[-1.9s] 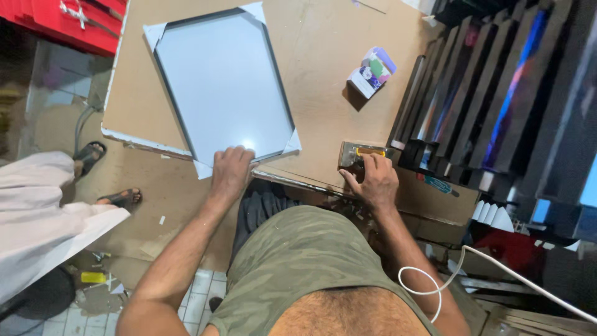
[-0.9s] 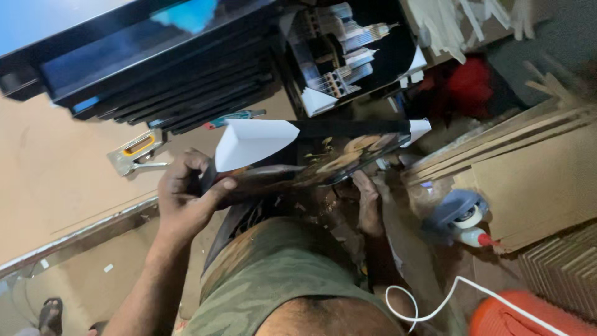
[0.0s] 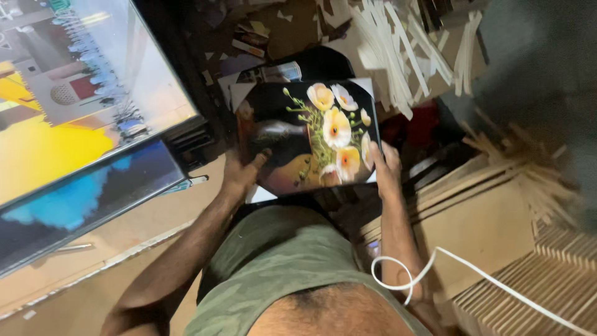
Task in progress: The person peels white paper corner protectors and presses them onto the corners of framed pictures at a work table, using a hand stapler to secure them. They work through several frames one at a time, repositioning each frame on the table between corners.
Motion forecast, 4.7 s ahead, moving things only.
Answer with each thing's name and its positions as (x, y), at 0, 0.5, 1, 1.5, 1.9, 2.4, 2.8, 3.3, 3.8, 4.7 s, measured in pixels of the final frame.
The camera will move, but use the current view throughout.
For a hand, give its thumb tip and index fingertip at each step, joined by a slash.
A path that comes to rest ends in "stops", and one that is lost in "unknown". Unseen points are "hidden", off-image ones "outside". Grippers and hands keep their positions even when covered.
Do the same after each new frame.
framed flower vase picture: (306, 138) (301, 101) (300, 106) (301, 110) (287, 143) stops
framed mosque picture: (79, 89) (79, 89) (79, 89) (79, 89) (79, 89) outside outside outside outside outside
left hand: (271, 149)/(254, 131) (285, 152)/(260, 131) (266, 179)/(243, 158) (264, 182)/(236, 159) (233, 208)/(220, 197) outside outside outside unknown
right hand: (373, 146)/(370, 146) (354, 124)/(369, 94) (363, 135)/(367, 108) (364, 134)/(366, 105) (288, 72)/(280, 60) (93, 102)/(108, 79) outside outside outside outside

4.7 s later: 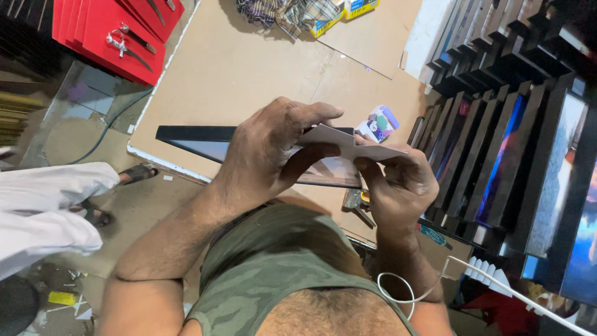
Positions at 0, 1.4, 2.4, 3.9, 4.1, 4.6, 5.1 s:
framed mosque picture: (224, 147) (236, 129) (244, 125) (241, 162) (233, 161) (235, 163) (241, 167)
metal and yellow staple gun: (357, 203) (358, 200) (310, 187) (334, 209) stops
white paper corner protector: (350, 146) (317, 163) (298, 169) (343, 197) (347, 200) (356, 210) (366, 219)
white paper corner protector: hidden hidden hidden (404, 106) (335, 147) (326, 147) (327, 183)
left hand: (329, 157)/(333, 108) (308, 182)/(310, 160) (305, 181)/(304, 170) (296, 174)/(287, 135) (308, 175)/(290, 123) (314, 165)/(300, 146) (316, 204)/(320, 167)
right hand: (361, 160)/(380, 149) (352, 204)/(368, 187) (306, 194)/(311, 190) (416, 136)/(420, 131) (369, 155)/(392, 147) (349, 164)/(365, 153) (344, 158)/(336, 164)

